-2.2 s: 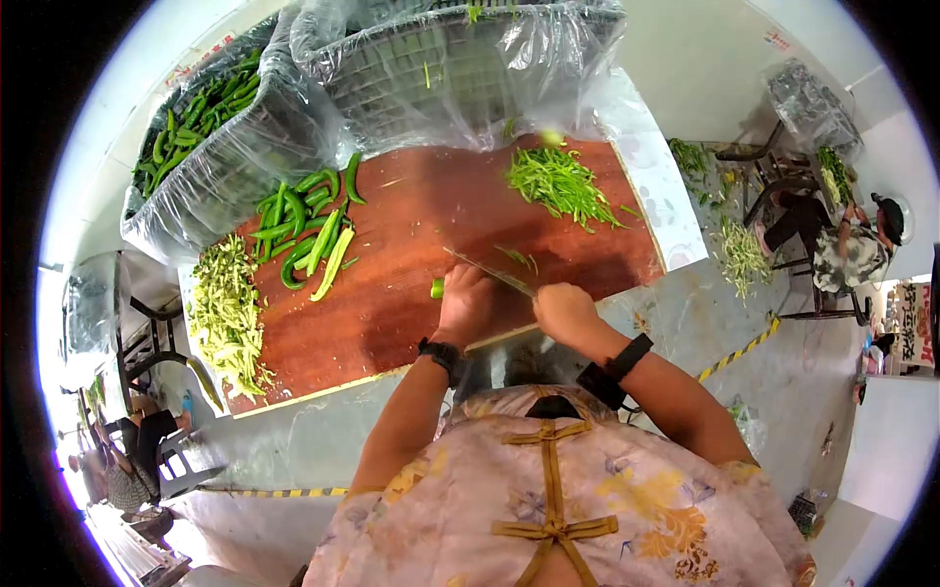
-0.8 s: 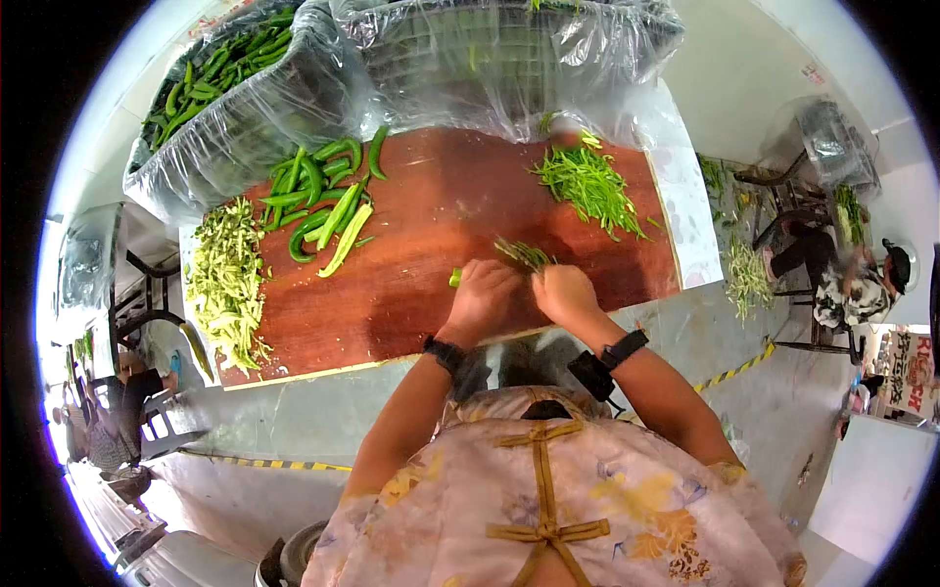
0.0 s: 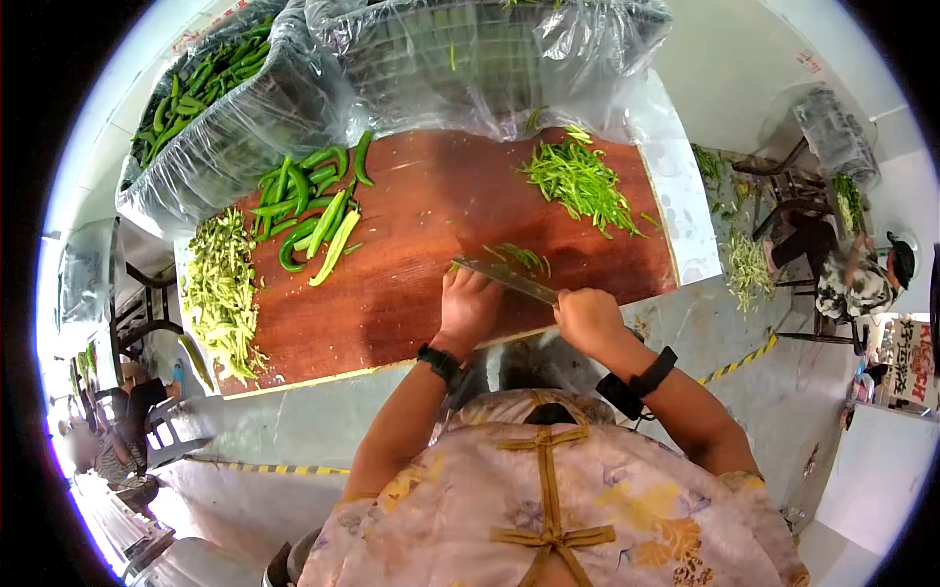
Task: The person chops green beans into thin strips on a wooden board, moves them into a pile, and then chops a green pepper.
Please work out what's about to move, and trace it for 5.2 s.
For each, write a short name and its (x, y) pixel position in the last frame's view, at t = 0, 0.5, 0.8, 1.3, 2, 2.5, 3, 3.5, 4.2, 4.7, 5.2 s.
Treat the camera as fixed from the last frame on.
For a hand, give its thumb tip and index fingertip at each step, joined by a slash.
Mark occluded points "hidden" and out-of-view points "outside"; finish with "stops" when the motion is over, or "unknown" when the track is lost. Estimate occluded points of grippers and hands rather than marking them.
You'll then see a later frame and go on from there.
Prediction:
steel cleaver: (514, 280) (492, 246) (513, 280) (496, 258) (500, 273) (502, 277) (488, 266) (501, 275) (478, 254) (500, 280) (476, 234)
right hand: (556, 309)/(567, 305) (520, 271)/(534, 279) (552, 307)/(565, 311) (521, 282)/(536, 289) (535, 304)/(549, 309) (536, 305)/(552, 312) (520, 299)/(538, 308) (536, 307)/(553, 313) (509, 287)/(525, 296) (532, 315)/(547, 323) (505, 267)/(521, 278)

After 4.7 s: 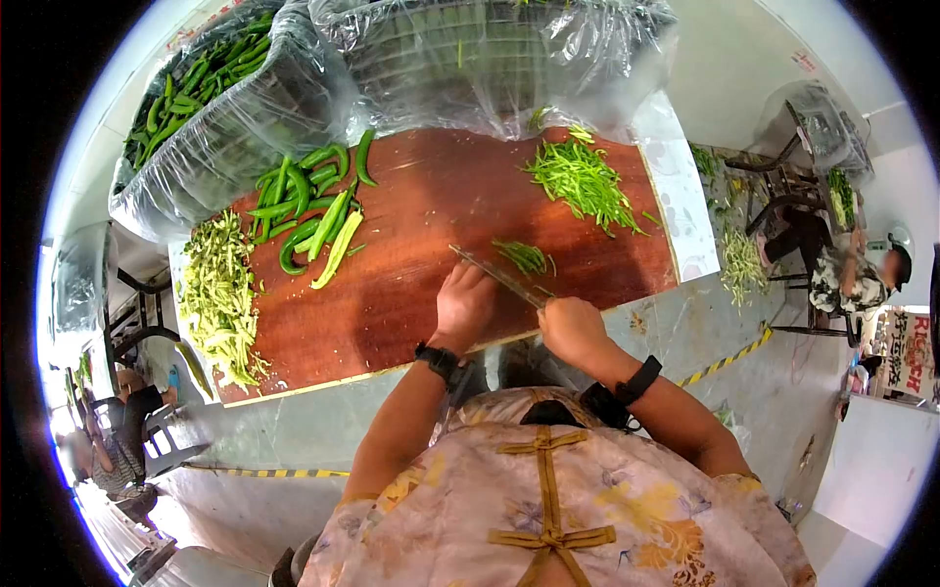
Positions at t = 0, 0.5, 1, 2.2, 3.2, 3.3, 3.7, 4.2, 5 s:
steel cleaver: (507, 280) (482, 234) (501, 277) (494, 274) (486, 271) (475, 260) (510, 268) (487, 273) (486, 276)
left hand: (487, 285)/(497, 272) (488, 280)/(495, 273) (485, 284)/(491, 277) (481, 284)/(486, 277) (478, 286)/(482, 280) stops
right hand: (539, 314)/(554, 321) (512, 267)/(527, 278) (533, 308)/(549, 316) (529, 310)/(546, 319) (519, 304)/(535, 314) (511, 295)/(526, 304) (519, 288)/(534, 298) (520, 309)/(537, 315) (521, 311)/(537, 319)

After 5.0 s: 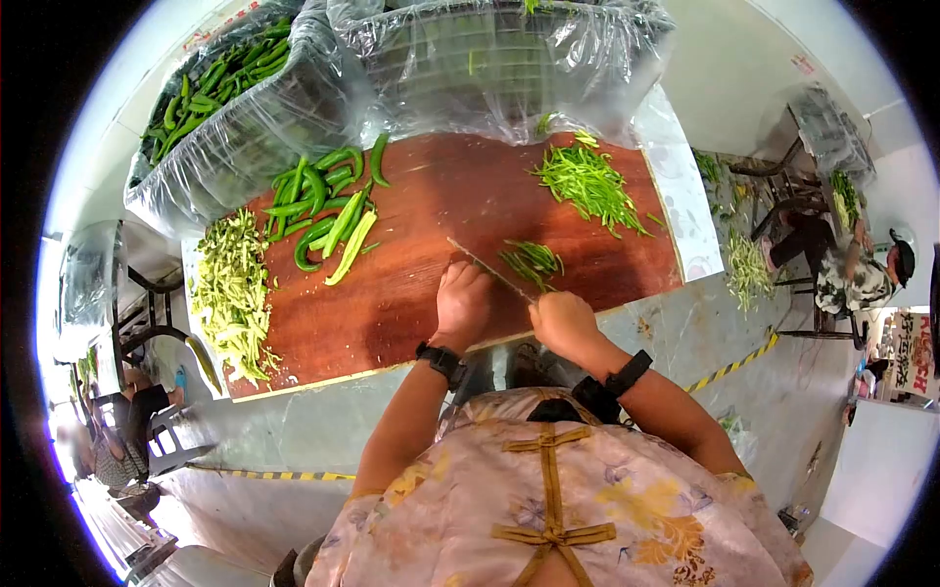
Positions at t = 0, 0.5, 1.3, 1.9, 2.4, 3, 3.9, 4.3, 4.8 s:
steel cleaver: (496, 273) (464, 247) (488, 272) (490, 269) (470, 260) (487, 272) (483, 271) (466, 265) (483, 273)
right hand: (530, 307)/(546, 315) (497, 280)/(511, 289) (524, 305)/(540, 313) (526, 302)/(543, 309) (506, 295)/(522, 302) (523, 303)/(540, 311) (520, 304)/(536, 312) (503, 294)/(521, 302) (519, 305)/(537, 313)

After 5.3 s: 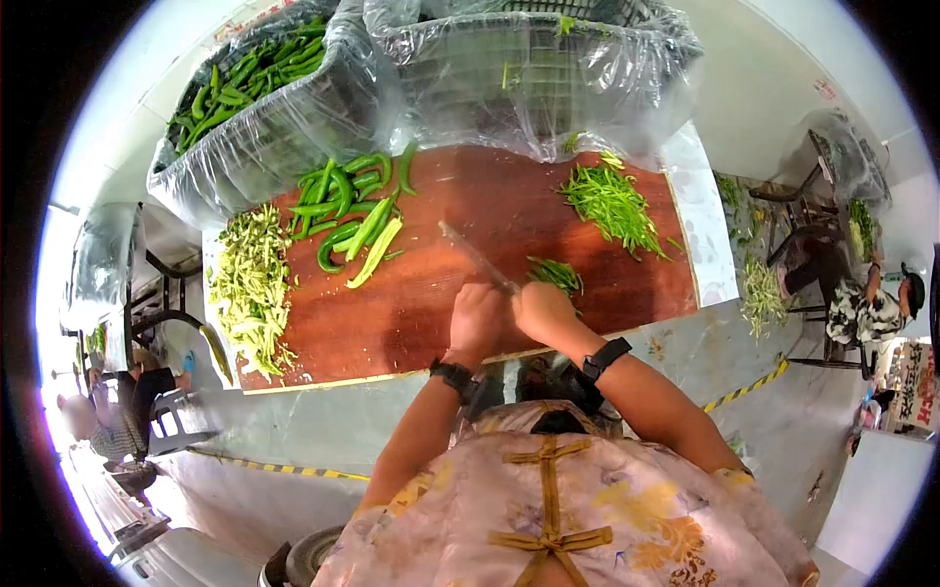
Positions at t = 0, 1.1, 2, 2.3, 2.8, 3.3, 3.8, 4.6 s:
steel cleaver: (483, 260) (515, 289) (560, 324) (565, 357) (564, 366) (551, 305) (583, 238) (594, 245)
small bunch of thin green strips: (555, 276) (555, 276) (555, 276) (555, 276) (555, 276) (554, 269) (589, 214) hidden
left hand: (496, 302)/(500, 293) (505, 298)/(507, 294) (489, 291)/(492, 284) (454, 322)/(456, 314) stops
right hand: (511, 297)/(527, 306) (553, 319)/(571, 326) (597, 355)/(608, 339) (601, 382)/(615, 361) (603, 388)/(608, 362) (577, 338)/(587, 314) (599, 270)/(615, 250) (623, 276)/(619, 293)

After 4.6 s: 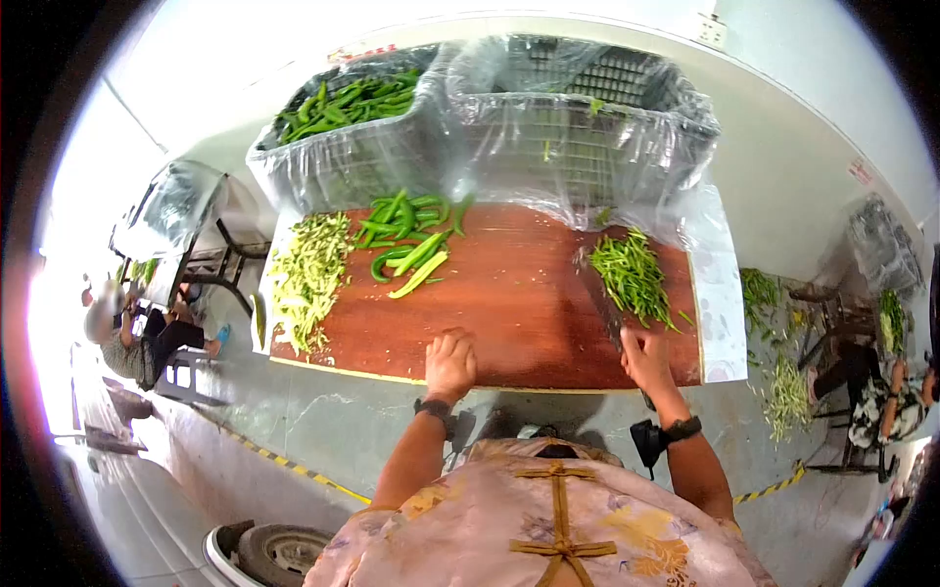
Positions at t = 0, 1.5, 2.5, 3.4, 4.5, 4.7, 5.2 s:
steel cleaver: (601, 299) (593, 333) (596, 334) (589, 334) (570, 336) stops
long halved green pepper: (420, 274) (526, 315) (532, 318) stops
left hand: (467, 348)/(470, 337) (510, 306)/(516, 296) (523, 346)/(538, 337) (557, 344)/(571, 334) (564, 340)/(577, 334) stops
right hand: (622, 329)/(620, 348) (606, 369)/(609, 380) (604, 372)/(613, 377) (611, 371)/(618, 372) (603, 367)/(610, 367) stops

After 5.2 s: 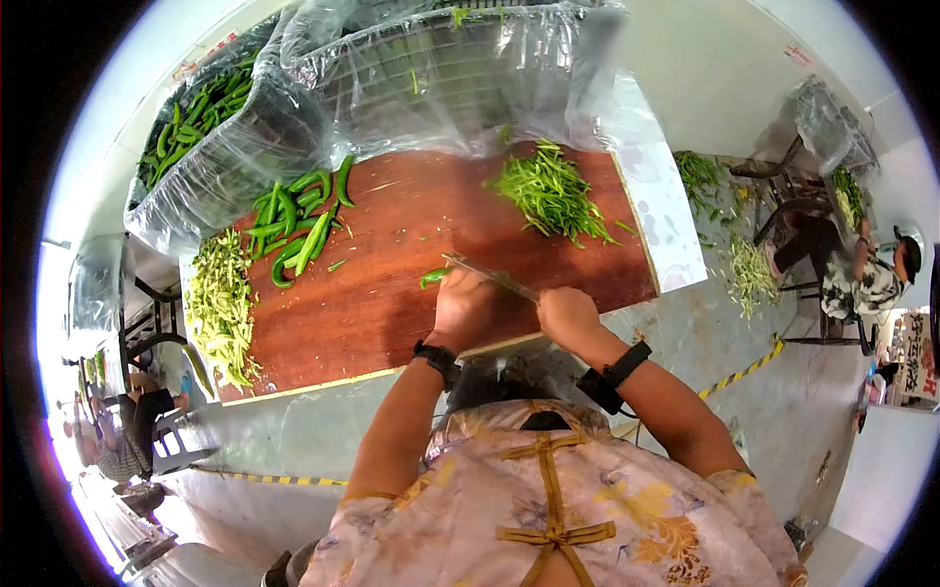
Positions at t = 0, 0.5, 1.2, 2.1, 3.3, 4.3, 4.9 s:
steel cleaver: (496, 279) (477, 265) (485, 278) (493, 283) (479, 256) (490, 265) (493, 287)
left hand: (489, 289)/(500, 280) (484, 294)/(490, 290) (485, 291)/(490, 287) (481, 290)/(487, 283) (479, 289)/(483, 282) (477, 288)/(480, 281) (472, 291)/(475, 284)
right hand: (544, 307)/(549, 309) (517, 289)/(523, 291) (530, 308)/(536, 310) (535, 312)/(545, 312) (504, 277)/(515, 283) (513, 285)/(525, 290) (531, 319)/(542, 322)

